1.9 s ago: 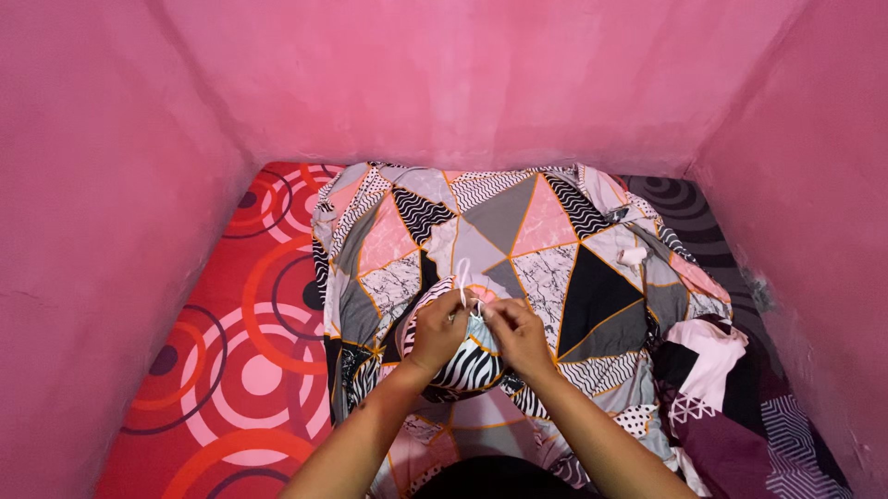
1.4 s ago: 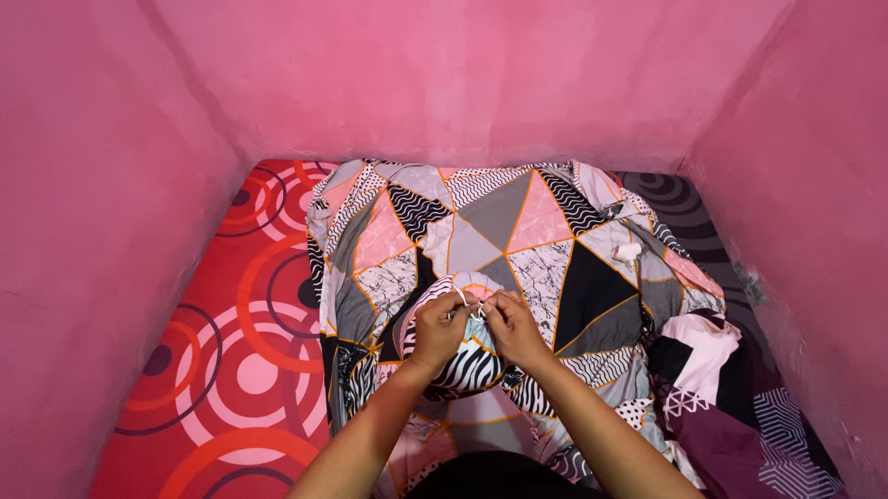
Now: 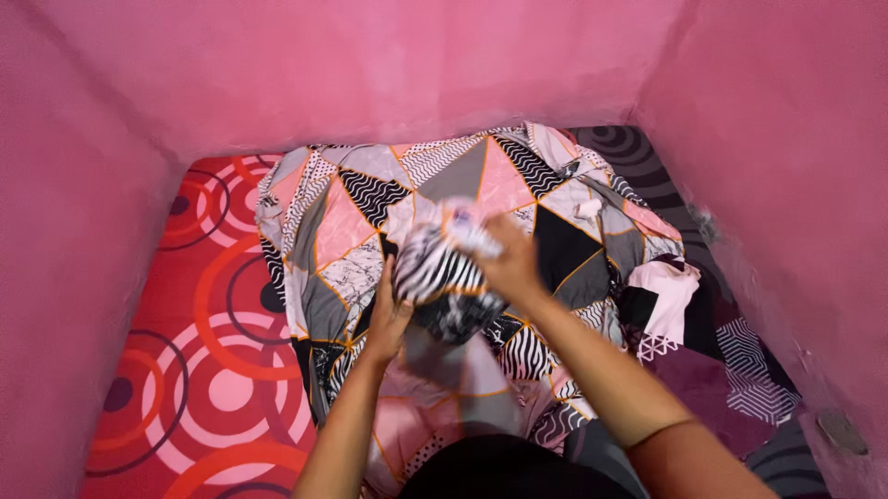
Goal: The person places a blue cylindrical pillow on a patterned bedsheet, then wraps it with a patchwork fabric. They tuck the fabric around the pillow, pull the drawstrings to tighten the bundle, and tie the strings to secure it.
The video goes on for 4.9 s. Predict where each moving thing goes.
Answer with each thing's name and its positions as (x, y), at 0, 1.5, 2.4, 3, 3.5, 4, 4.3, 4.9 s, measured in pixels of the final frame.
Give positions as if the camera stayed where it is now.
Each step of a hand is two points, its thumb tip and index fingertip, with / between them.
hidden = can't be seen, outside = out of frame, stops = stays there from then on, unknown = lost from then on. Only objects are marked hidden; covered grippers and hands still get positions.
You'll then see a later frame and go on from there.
blue bolster pillow in patchwork drawstring cover: (447, 284) (512, 378) (455, 177) (419, 255) (431, 259) (473, 312) (468, 299) (460, 325)
left hand: (412, 304)/(390, 263) (403, 422)/(395, 419) (519, 257)/(509, 239) (499, 303)/(497, 307) (496, 302)/(492, 296) (526, 336)/(512, 251) (496, 292)/(488, 280) (454, 307)/(462, 307)
right hand: (461, 249)/(478, 233) (470, 413)/(451, 364) (442, 256)/(477, 214) (460, 251)/(433, 234) (473, 214)/(471, 220) (508, 104)/(500, 126) outside (478, 288)/(495, 307)

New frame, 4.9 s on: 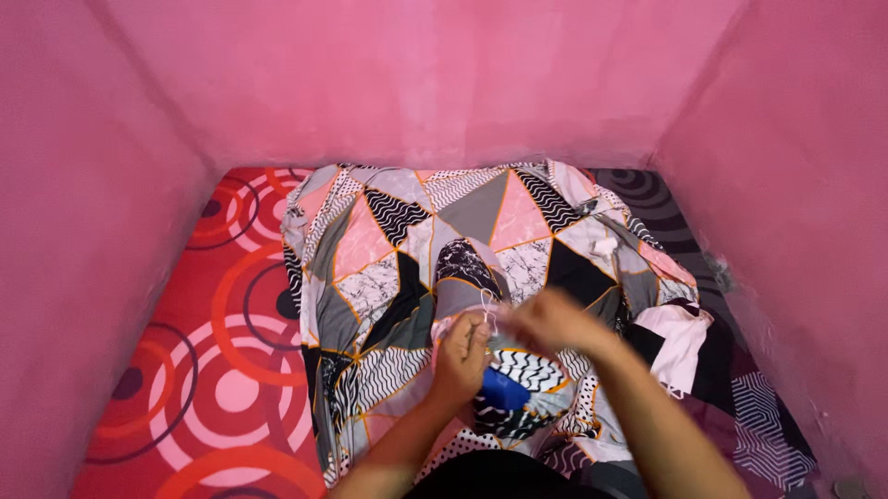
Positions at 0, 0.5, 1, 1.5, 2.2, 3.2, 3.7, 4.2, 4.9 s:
blue bolster pillow in patchwork drawstring cover: (488, 347) (471, 375) (474, 378) (473, 380) (475, 377) (469, 370) (461, 367) (465, 364) (476, 363)
left hand: (485, 328)/(493, 328) (463, 348)/(473, 342) (456, 338)/(461, 343) (448, 333)/(449, 327) (470, 317)/(464, 304) (450, 301)/(452, 302) (381, 290)/(386, 298) (358, 323)/(360, 330) (463, 355)/(451, 322)
right hand: (508, 312)/(522, 333) (490, 333)/(481, 333) (498, 328)/(495, 327) (466, 323)/(462, 324) (476, 293)/(471, 294) (474, 295)/(468, 296) (501, 252)/(504, 269) (561, 265)/(561, 283) (507, 329)/(504, 312)

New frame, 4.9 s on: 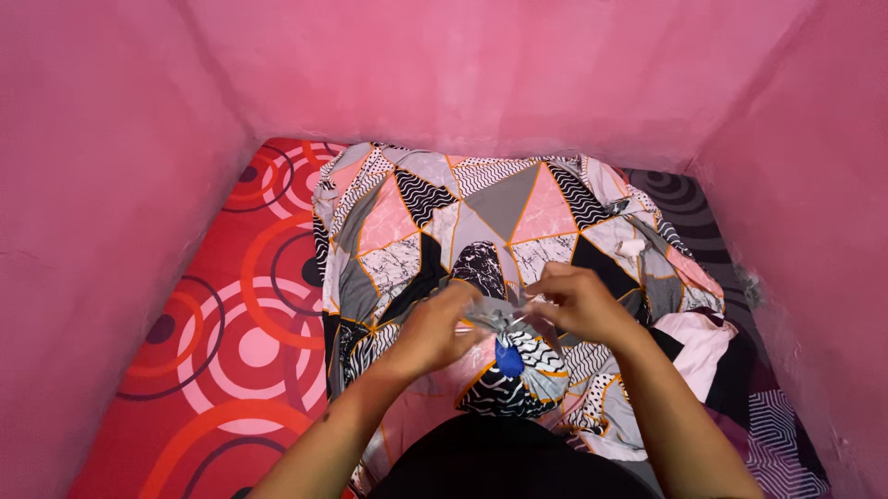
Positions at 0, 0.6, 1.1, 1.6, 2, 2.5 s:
left hand: (484, 335)/(476, 302) (482, 337)/(480, 325) (490, 320)/(496, 320) (490, 319)/(487, 331) (482, 321)/(480, 326) (474, 324)/(471, 327)
right hand: (530, 315)/(528, 298) (519, 294)/(520, 283) (523, 299)/(513, 292) (467, 289)/(467, 287) (484, 323)/(485, 321) (485, 336)/(485, 328)

